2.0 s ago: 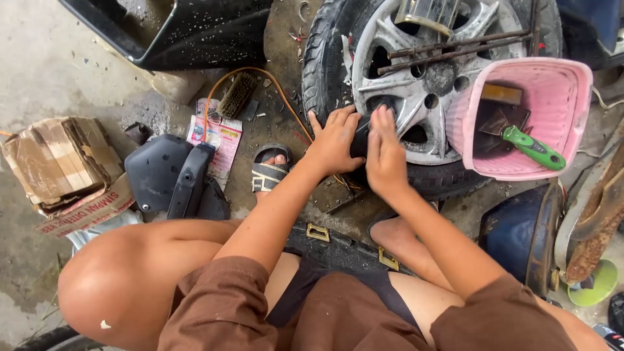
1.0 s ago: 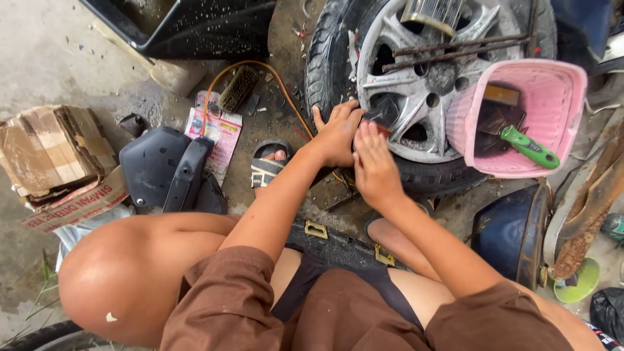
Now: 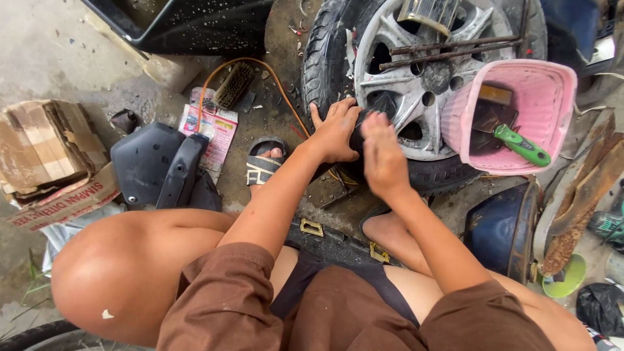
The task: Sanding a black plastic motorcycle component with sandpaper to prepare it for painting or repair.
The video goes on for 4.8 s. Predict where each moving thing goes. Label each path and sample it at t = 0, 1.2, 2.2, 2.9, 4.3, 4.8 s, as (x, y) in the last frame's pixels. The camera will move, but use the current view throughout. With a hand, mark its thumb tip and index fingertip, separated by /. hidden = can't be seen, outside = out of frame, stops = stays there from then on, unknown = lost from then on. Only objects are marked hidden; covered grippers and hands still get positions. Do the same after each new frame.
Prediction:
right hand: (367, 141)/(362, 121) (361, 138)/(359, 116) (390, 101)/(379, 96) (378, 136)/(386, 113) (367, 133)/(382, 110) (381, 130)/(391, 108)

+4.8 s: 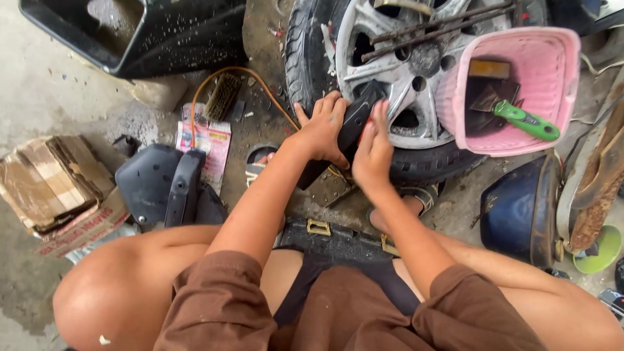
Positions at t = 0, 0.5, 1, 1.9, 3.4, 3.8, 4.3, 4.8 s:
folded red-brown sandpaper: (371, 119) (363, 129) (351, 132) (356, 132) (476, 93) (472, 94) (436, 105) (382, 115)
right hand: (369, 125)/(377, 101) (354, 143)/(363, 118) (345, 150)/(350, 124) (350, 148)/(358, 122) (461, 103)/(466, 89) (460, 102)/(460, 89) (422, 100)/(422, 89) (365, 118)/(371, 109)

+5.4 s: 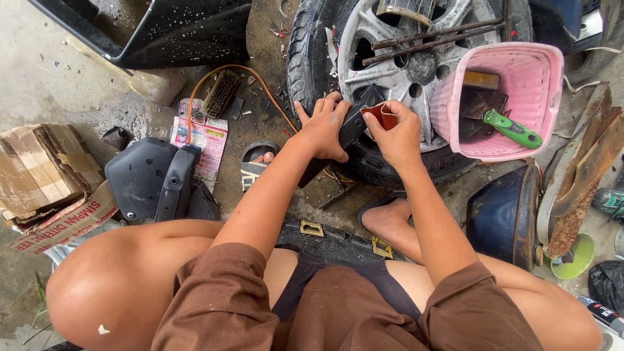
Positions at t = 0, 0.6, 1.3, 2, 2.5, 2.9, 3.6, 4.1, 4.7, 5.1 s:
folded red-brown sandpaper: (381, 116) (379, 126) (378, 130) (377, 116) (378, 128) (377, 114) (378, 123) (378, 115) (380, 113) (407, 71)
right hand: (367, 116)/(373, 111) (365, 117)/(373, 116) (363, 122)/(372, 122) (361, 109)/(369, 108) (363, 118)/(370, 118) (365, 105)/(370, 105) (363, 114)/(371, 113) (365, 105)/(368, 104) (365, 104)/(370, 106) (394, 52)/(397, 61)

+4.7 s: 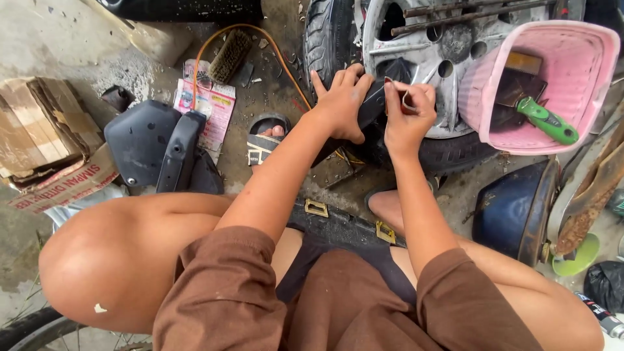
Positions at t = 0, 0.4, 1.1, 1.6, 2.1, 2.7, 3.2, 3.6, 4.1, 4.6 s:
long black plastic motorcycle cover: (366, 108) (362, 111) (364, 112) (354, 99) (363, 108) (358, 104) stops
folded red-brown sandpaper: (404, 98) (445, 52) (490, 102) (483, 118) (417, 136) (409, 142) (402, 136) (401, 147) (400, 129) (402, 143)
left hand: (358, 141)/(368, 87) (361, 147)/(367, 85) (361, 146)/(368, 86) (342, 125)/(369, 75) (343, 116)/(382, 103) (347, 129)/(373, 90) (349, 130)/(367, 95) stops
right hand: (388, 86)/(393, 89) (432, 28)/(434, 39) (479, 111)/(479, 117) (462, 109)/(471, 109) (407, 122)/(410, 130) (398, 128)/(403, 144) (392, 120)/(399, 128) (391, 132)/(392, 138) (390, 115)/(389, 118) (392, 128)/(391, 135)

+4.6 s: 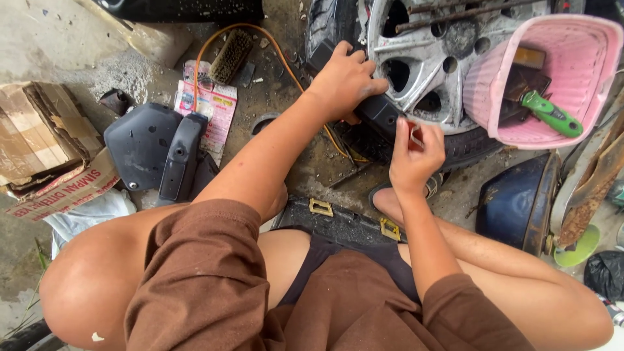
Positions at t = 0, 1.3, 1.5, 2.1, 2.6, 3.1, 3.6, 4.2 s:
long black plastic motorcycle cover: (364, 99) (365, 100) (362, 98) (367, 98) (374, 99) (374, 95) (370, 91) (373, 89)
folded red-brown sandpaper: (414, 135) (413, 142) (414, 122) (441, 126) (405, 150) (397, 143) (391, 128) (391, 131)
left hand: (354, 121)/(376, 88) (354, 119)/(377, 87) (356, 117)/(375, 88) (354, 122)/(382, 89) (346, 98)/(401, 80) (387, 82)/(396, 40) stops
right hand: (404, 119)/(402, 126) (403, 126)/(401, 130) (403, 106)/(401, 114) (435, 113)/(435, 119) (395, 140)/(400, 149) (385, 131)/(389, 139) (378, 119)/(381, 120) (378, 122)/(380, 121)

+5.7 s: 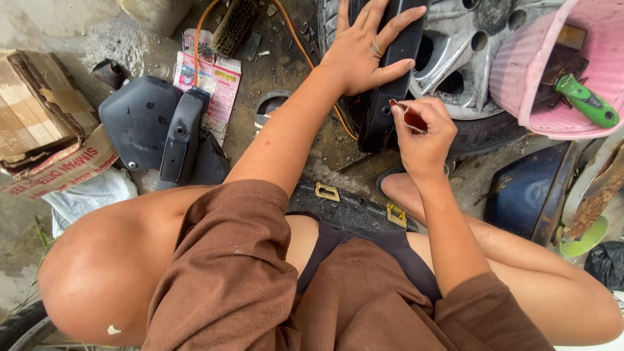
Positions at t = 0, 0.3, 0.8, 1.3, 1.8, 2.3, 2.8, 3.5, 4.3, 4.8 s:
folded red-brown sandpaper: (410, 117) (412, 118) (413, 100) (542, 77) (571, 78) (409, 121) (408, 109) (405, 120) (408, 110) (401, 132)
right hand: (396, 105)/(397, 106) (397, 107)/(398, 108) (396, 87)/(400, 93) (520, 89)/(515, 92) (557, 66)/(581, 57) (404, 105)/(408, 124) (401, 97)/(407, 108) (395, 108)/(400, 112) (399, 95)/(409, 98) (391, 122)/(395, 131)

